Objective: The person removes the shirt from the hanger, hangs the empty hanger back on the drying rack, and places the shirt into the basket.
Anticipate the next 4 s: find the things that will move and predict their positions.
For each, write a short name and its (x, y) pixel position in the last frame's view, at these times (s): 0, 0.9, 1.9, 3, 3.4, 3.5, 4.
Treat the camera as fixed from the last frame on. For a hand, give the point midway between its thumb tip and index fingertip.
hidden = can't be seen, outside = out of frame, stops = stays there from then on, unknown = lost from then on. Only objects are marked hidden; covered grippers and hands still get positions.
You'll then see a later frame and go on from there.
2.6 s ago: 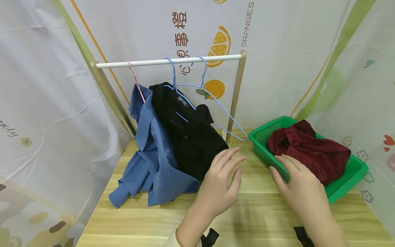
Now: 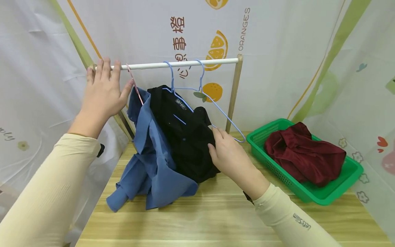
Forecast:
black button-up shirt: (189, 139) (188, 142) (184, 143) (189, 140) (189, 138) (191, 137) (198, 140)
light blue wire hanger: (179, 112) (178, 114) (172, 116) (175, 112) (174, 110) (175, 109) (179, 108)
left hand: (120, 69) (125, 74) stops
right hand: (208, 137) (205, 151) (207, 155) (217, 128) (221, 123) (223, 122) (241, 122)

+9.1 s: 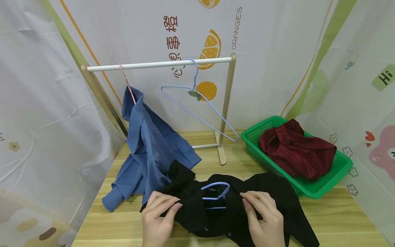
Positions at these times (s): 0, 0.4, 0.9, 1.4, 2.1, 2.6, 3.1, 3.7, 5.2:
black button-up shirt: (230, 215) (230, 214) (233, 214) (233, 214) (233, 215) (232, 214) (233, 213) (234, 209) (234, 214)
light blue wire hanger: (218, 202) (218, 200) (215, 198) (219, 196) (223, 196) (223, 192) (233, 189) (249, 179) (215, 197)
left hand: (178, 202) (176, 203) (173, 201) (176, 197) (182, 196) (182, 192) (167, 188) (155, 190) (203, 192)
right hand: (239, 198) (249, 193) (263, 194) (256, 193) (249, 192) (245, 186) (259, 185) (278, 180) (239, 190)

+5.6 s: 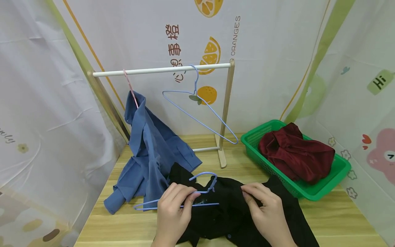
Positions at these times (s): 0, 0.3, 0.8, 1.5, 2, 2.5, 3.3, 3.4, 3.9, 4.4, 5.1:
black button-up shirt: (233, 214) (231, 214) (232, 215) (233, 215) (234, 215) (231, 215) (217, 207) stops
light blue wire hanger: (208, 197) (197, 194) (176, 194) (167, 195) (170, 194) (170, 193) (174, 193) (173, 193) (177, 196) (175, 199) (208, 164)
left hand: (195, 193) (182, 191) (161, 190) (146, 191) (146, 191) (147, 189) (151, 189) (150, 190) (156, 191) (154, 186) (150, 123)
right hand: (238, 191) (242, 189) (256, 186) (276, 184) (274, 185) (261, 197) (237, 195) (238, 195) (251, 185) (248, 206) (276, 189)

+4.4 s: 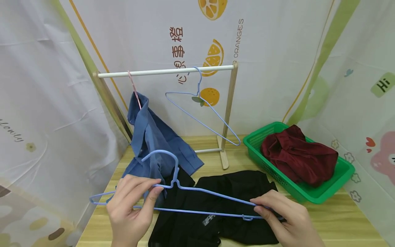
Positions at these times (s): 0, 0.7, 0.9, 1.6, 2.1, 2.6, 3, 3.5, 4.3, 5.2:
light blue wire hanger: (178, 199) (211, 165) (217, 149) (222, 133) (212, 121) (196, 108) (180, 106) (169, 113) (164, 113) (168, 113)
left hand: (158, 185) (155, 123) (126, 79) (119, 72) (119, 73) (117, 74) (117, 78) stops
right hand: (251, 206) (279, 191) (292, 187) (289, 175) (267, 155) (238, 128) (216, 122) (198, 127) (193, 145) (194, 158)

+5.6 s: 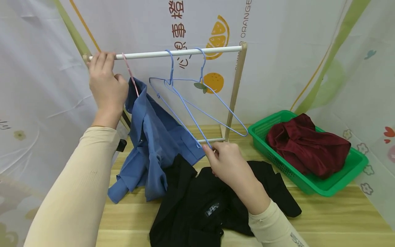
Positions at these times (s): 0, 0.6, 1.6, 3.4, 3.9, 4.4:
black button-up shirt: (218, 200) (218, 200) (218, 200) (224, 197) (237, 188) (227, 193)
left hand: (110, 63) (109, 62) (109, 63) (225, 189) unknown
right hand: (203, 155) (215, 154) (207, 153) (239, 197) (244, 182) (217, 216)

